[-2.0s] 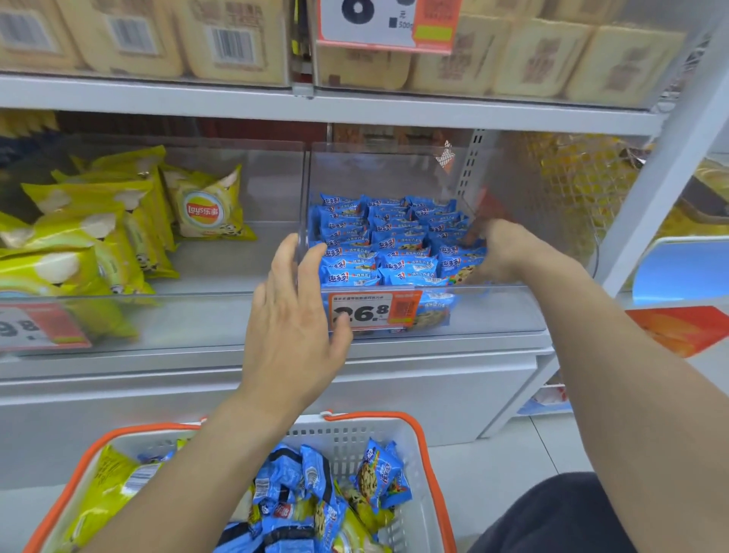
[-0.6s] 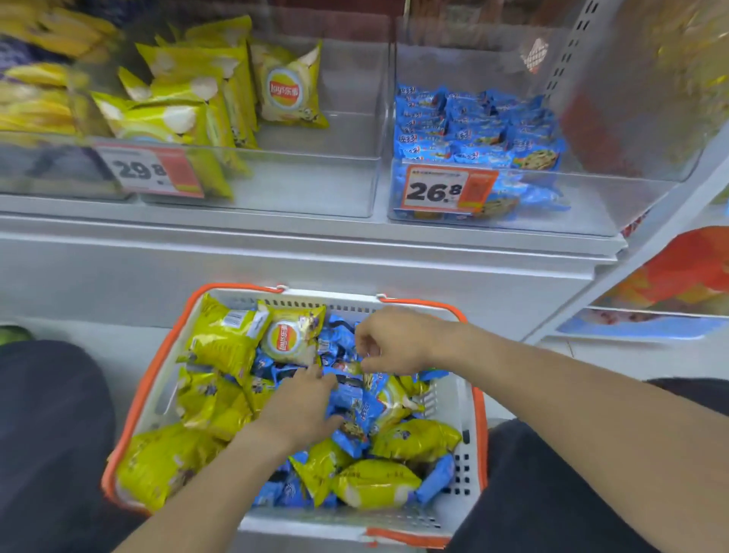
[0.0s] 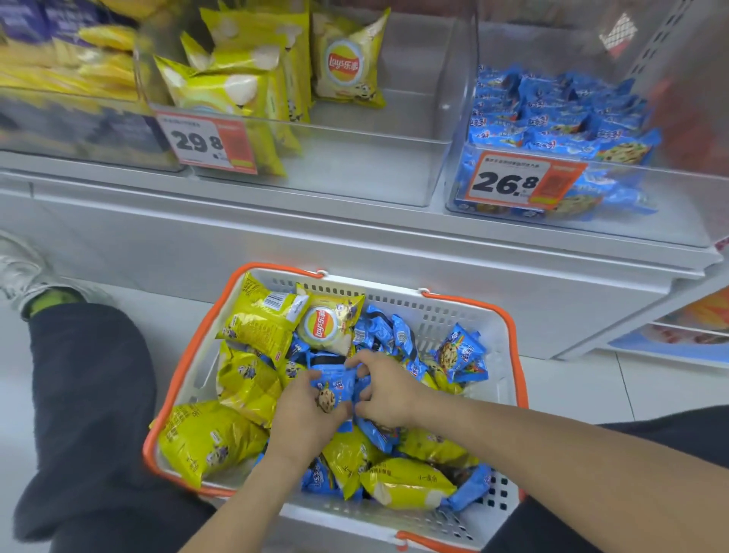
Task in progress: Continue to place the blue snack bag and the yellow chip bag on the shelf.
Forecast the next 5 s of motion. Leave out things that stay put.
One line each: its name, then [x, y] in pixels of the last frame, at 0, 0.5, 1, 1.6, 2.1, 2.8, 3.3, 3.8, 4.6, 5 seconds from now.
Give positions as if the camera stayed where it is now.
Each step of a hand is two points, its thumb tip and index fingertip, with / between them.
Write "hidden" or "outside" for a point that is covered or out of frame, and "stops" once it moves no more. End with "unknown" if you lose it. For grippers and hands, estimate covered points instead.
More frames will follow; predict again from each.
blue cookie snack bag: [333, 388] [365, 297] [466, 207] [708, 124] [669, 194] [661, 186] [688, 133] [695, 154] [646, 149] [653, 141]
left hand: [352, 401]/[321, 373] [355, 308]/[336, 298] [431, 221]/[425, 208] [529, 156]/[517, 99] [514, 173]/[507, 127] [513, 175]/[509, 140] stops
right hand: [356, 407]/[346, 365] [365, 313]/[352, 284] [466, 221]/[459, 180] [690, 141]/[709, 105] [663, 207]/[655, 193] [644, 193]/[629, 186] [675, 137]/[653, 144] [653, 158]/[671, 166] [630, 153]/[682, 152] [649, 197]/[686, 198]

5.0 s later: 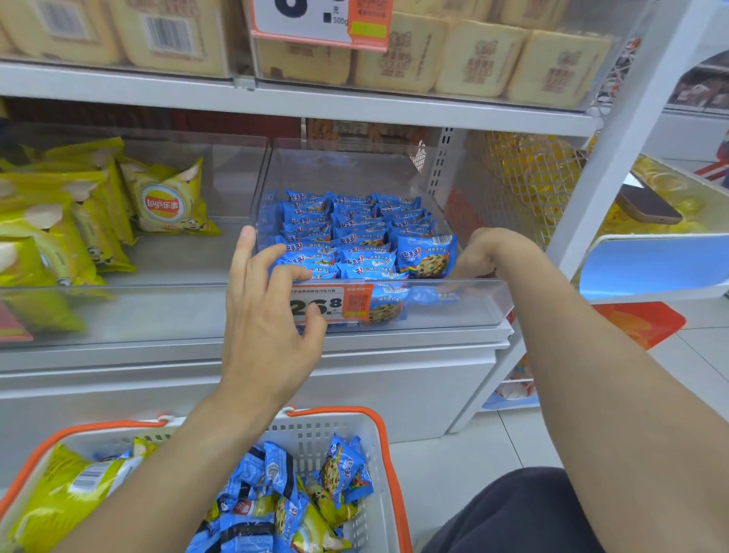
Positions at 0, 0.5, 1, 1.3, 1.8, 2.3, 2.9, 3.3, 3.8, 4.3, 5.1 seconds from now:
blue cookie snack bag: [431, 294] [437, 271] [420, 264] stops
blue cookie snack bag: hidden hidden hidden hidden hidden hidden [263, 464] [257, 464] [243, 445] [415, 219] [431, 299]
left hand: [312, 305]/[305, 275] [311, 306]/[304, 276] [311, 306]/[304, 276] [313, 307]/[304, 277] [306, 307]/[302, 272] [261, 526]/[256, 498] outside outside [233, 472]/[218, 448] [290, 291]/[234, 228] [294, 303]/[253, 236]
right hand: [443, 291]/[468, 289] [442, 262]/[448, 266] [424, 267]/[442, 249] [417, 270]/[445, 266] [426, 258]/[459, 252] [297, 355]/[300, 355] [283, 514]/[261, 477] [263, 468]/[267, 455] [224, 470]/[215, 420] [425, 231]/[426, 202] [435, 277]/[431, 277]

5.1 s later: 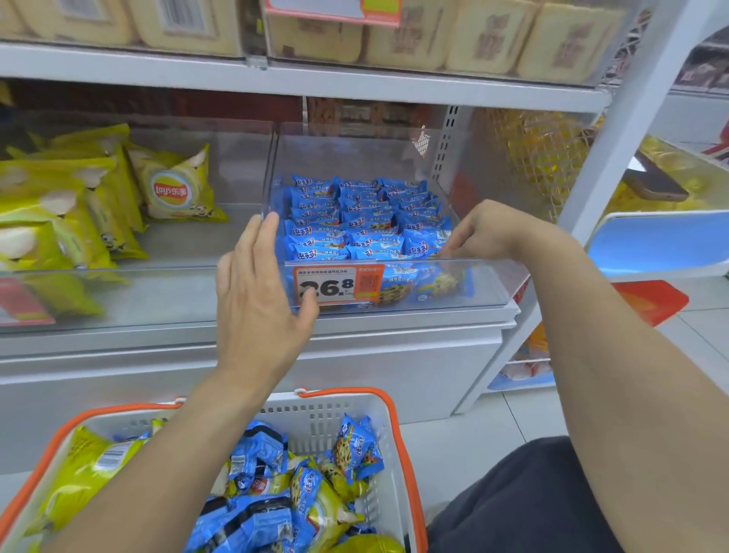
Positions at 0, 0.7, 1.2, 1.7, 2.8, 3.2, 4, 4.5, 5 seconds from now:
blue cookie snack bag: hidden hidden hidden hidden [255, 506] [260, 482] [313, 375] [452, 214] [456, 274]
left hand: [308, 284]/[267, 218] [302, 440]/[298, 428] outside outside [238, 502]/[264, 490] [241, 493]/[251, 453] [313, 360]/[294, 333] [328, 256]/[272, 213] [318, 266]/[268, 221]
right hand: [444, 258]/[440, 258] [310, 347]/[310, 326] outside outside [278, 501]/[257, 474] [268, 441]/[237, 452] [316, 366]/[293, 329] [462, 213]/[456, 194] [456, 252]/[463, 252]

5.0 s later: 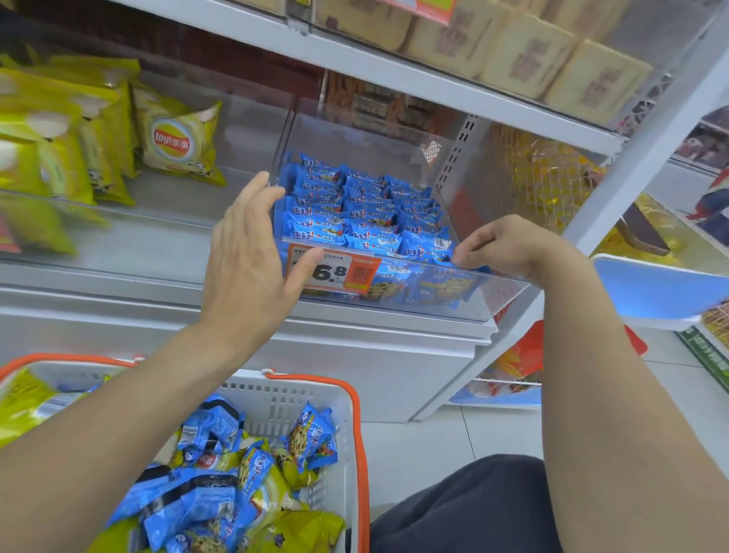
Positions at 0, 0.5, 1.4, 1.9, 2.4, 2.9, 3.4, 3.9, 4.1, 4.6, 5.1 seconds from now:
yellow Lay's chip bag: [296, 534] [296, 534] [296, 534] [296, 534] [286, 542] [269, 498] [183, 432] [182, 250] [225, 158] [205, 167] [201, 165]
left hand: [315, 247]/[273, 191] [316, 250]/[281, 203] [304, 254]/[282, 208] [186, 440]/[187, 404] outside [238, 544]/[205, 503] [120, 440]/[138, 417] outside/[0, 189] [46, 183]/outside [64, 191]/[46, 152] [66, 191]/[54, 155]
right hand: [450, 262]/[457, 262] [433, 265]/[453, 270] [447, 249]/[463, 258] [246, 347]/[257, 341] outside/[287, 530] [247, 513]/[253, 464] [172, 429]/[171, 399] [136, 267]/[190, 208] [180, 158]/[231, 122] [166, 159]/[216, 147] [169, 147]/[202, 164]

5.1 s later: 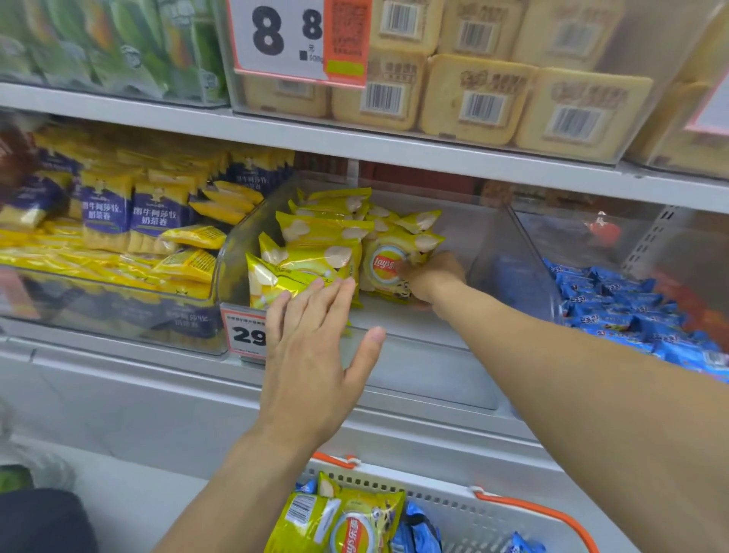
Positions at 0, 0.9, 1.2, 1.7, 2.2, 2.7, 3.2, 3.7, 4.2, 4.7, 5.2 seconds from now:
yellow Lay's chip bag: [394, 263] [386, 244] stops
yellow Lay's chip bag: outside outside outside outside outside outside [497, 319] [421, 270] [397, 274] stops
left hand: [375, 324]/[348, 286] [385, 344]/[348, 272] outside/[439, 540] outside outside outside [402, 326]/[373, 292] [337, 303]/[323, 283] [334, 301]/[320, 280] [329, 301]/[320, 282] [340, 295]/[318, 256]
right hand: [391, 257]/[410, 267] [466, 373]/[464, 338] outside outside outside outside/[467, 486] [495, 364]/[517, 298] [423, 290]/[445, 268] [381, 291]/[417, 264] [378, 282]/[414, 264] [394, 264]/[415, 274]

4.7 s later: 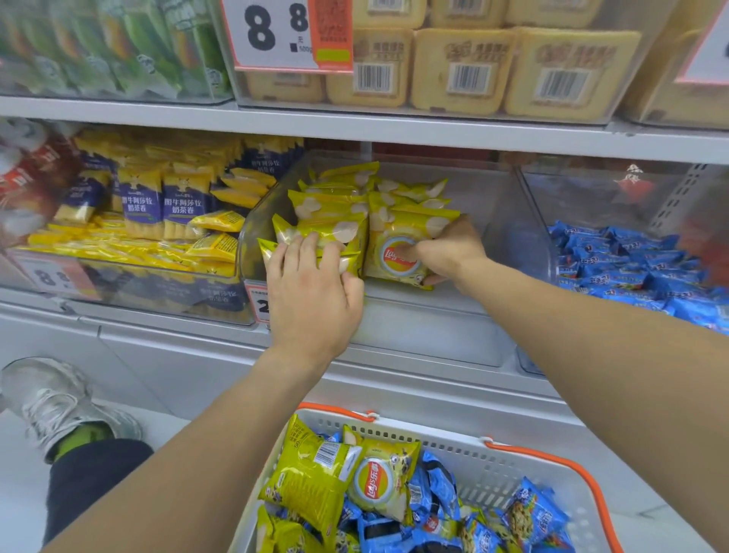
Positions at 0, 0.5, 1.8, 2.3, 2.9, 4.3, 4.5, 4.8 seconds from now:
blue cookie snack bag: hidden hidden outside outside [397, 511] [701, 288] [705, 267] [718, 234]
left hand: [339, 274]/[331, 256] [347, 267]/[327, 233] outside outside [393, 529]/[375, 496] [695, 310]/[710, 260] [704, 278]/[702, 255] [719, 242]/[703, 221]
right hand: [386, 254]/[423, 234] [400, 236]/[422, 244] outside/[418, 531] outside/[426, 538] [414, 523]/[413, 492] [708, 314]/outside outside outside

